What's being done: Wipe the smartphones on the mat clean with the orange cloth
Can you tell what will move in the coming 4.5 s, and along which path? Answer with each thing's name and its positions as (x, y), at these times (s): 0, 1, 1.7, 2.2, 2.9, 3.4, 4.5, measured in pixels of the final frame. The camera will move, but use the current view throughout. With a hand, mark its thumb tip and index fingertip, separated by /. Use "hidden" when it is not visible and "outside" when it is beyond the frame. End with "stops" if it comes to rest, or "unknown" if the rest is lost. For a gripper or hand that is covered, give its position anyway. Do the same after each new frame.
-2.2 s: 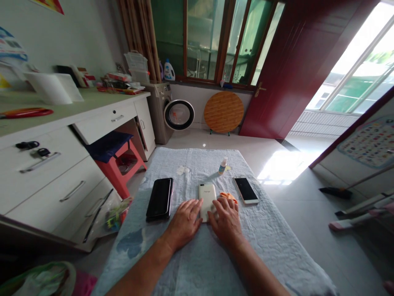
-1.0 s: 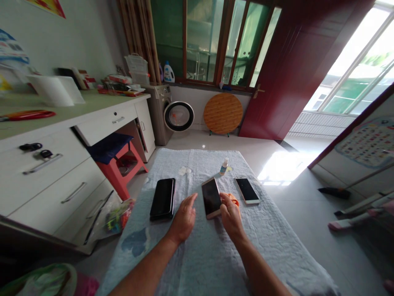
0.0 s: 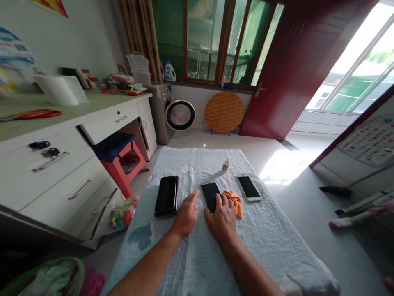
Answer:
white and gold smartphone: (212, 198) (250, 184) stops
left hand: (194, 205)/(200, 191) (200, 211)/(206, 202) (200, 210)/(206, 203) (199, 211)/(206, 203) (200, 212)/(207, 203) (204, 213)/(214, 204) (173, 193)/(162, 180)
right hand: (208, 209)/(216, 195) (248, 188)/(255, 180) (246, 191)/(253, 182) (245, 193)/(253, 182) (245, 193)/(253, 183) (245, 189)/(256, 181) (235, 196)/(233, 190)

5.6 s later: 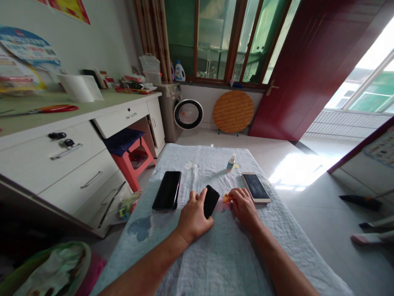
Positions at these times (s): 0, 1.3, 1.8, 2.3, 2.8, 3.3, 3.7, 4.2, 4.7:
orange cloth: (228, 199) (229, 196) (225, 199) (213, 197) (207, 185) (214, 184) (206, 191) (209, 214) (214, 195)
left hand: (208, 216)/(206, 189) (213, 223)/(207, 196) (210, 219)/(210, 202) (209, 219)/(209, 208) (206, 216)/(210, 209) (207, 217)/(209, 209) (205, 217)/(208, 207) stops
right hand: (234, 199)/(228, 199) (228, 201)/(228, 189) (222, 199)/(222, 200) (213, 198)/(210, 200) (205, 184)/(202, 185) (212, 183)/(210, 185) (204, 191)/(200, 193) (209, 217)/(206, 221) (213, 196)/(211, 200)

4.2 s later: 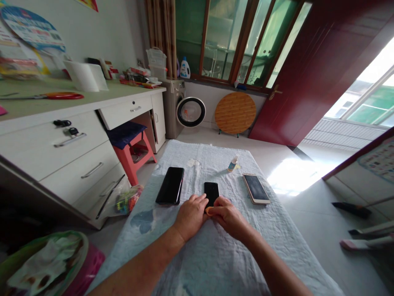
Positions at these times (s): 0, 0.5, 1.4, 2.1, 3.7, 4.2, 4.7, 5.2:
orange cloth: (209, 211) (214, 193) (215, 210) (206, 215) (222, 208) (219, 185) (223, 211) (221, 202)
left hand: (209, 212)/(210, 202) (208, 214)/(210, 202) (207, 214)/(210, 202) (203, 207)/(210, 202) (209, 216)/(210, 204) stops
right hand: (211, 214)/(208, 217) (215, 194)/(212, 198) (218, 213)/(214, 216) (209, 217)/(205, 219) (223, 207)/(220, 211) (221, 184)/(218, 188) (224, 211)/(221, 214) (223, 201)/(221, 204)

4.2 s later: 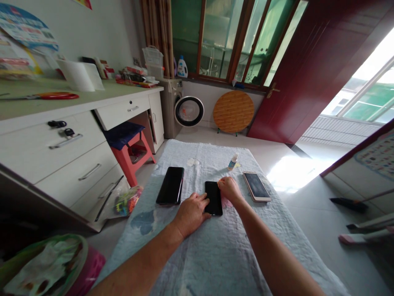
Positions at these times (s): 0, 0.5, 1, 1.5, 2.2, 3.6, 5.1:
orange cloth: (220, 184) (224, 210) (222, 201) (217, 179) (213, 179) (215, 180) (214, 183)
right hand: (221, 183)/(219, 187) (225, 210)/(223, 213) (224, 200)/(222, 203) (218, 179)/(215, 180) (214, 178)/(211, 180) (216, 179)/(213, 180) (215, 183)/(213, 184)

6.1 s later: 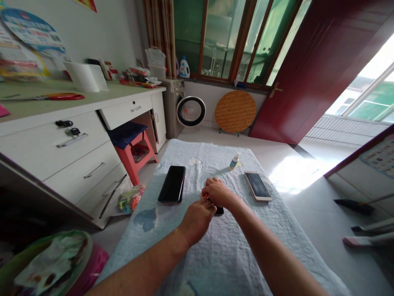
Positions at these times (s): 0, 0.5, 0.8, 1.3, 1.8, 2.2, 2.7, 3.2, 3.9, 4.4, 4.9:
orange cloth: (205, 182) (205, 183) (207, 189) (209, 200) (213, 213) (219, 211) (227, 208) (218, 190) (218, 206) (215, 181) (217, 182)
left hand: (213, 212)/(217, 212) (212, 211)/(217, 211) (209, 212)/(212, 199) (209, 213)/(209, 183) (206, 213)/(213, 192) (206, 208)/(214, 200) (212, 215)/(214, 200) (214, 214)/(214, 201) (210, 212)/(213, 206) stops
right hand: (206, 198)/(203, 199) (206, 183)/(203, 185) (205, 195)/(205, 198) (208, 208)/(206, 209) (216, 212)/(210, 217) (210, 214)/(208, 215) (229, 210)/(225, 211) (219, 191)/(216, 193) (218, 207)/(216, 212) (215, 181)/(212, 183) (218, 183)/(214, 184)

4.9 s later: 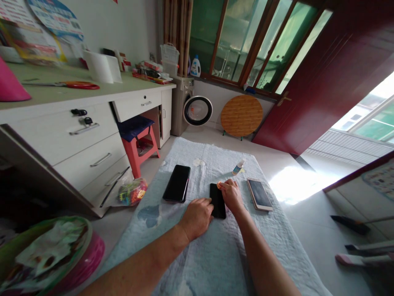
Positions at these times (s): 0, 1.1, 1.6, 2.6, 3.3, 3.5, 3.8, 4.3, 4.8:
orange cloth: (220, 186) (222, 192) (220, 196) (220, 192) (222, 190) (220, 189) (216, 188) (210, 184) (225, 186)
right hand: (221, 187)/(217, 187) (223, 194)/(218, 193) (223, 198)/(217, 198) (220, 194)/(217, 193) (225, 194)/(219, 190) (221, 194)/(216, 191) (218, 191)/(213, 190) (212, 186)/(207, 185) (227, 187)/(224, 189)

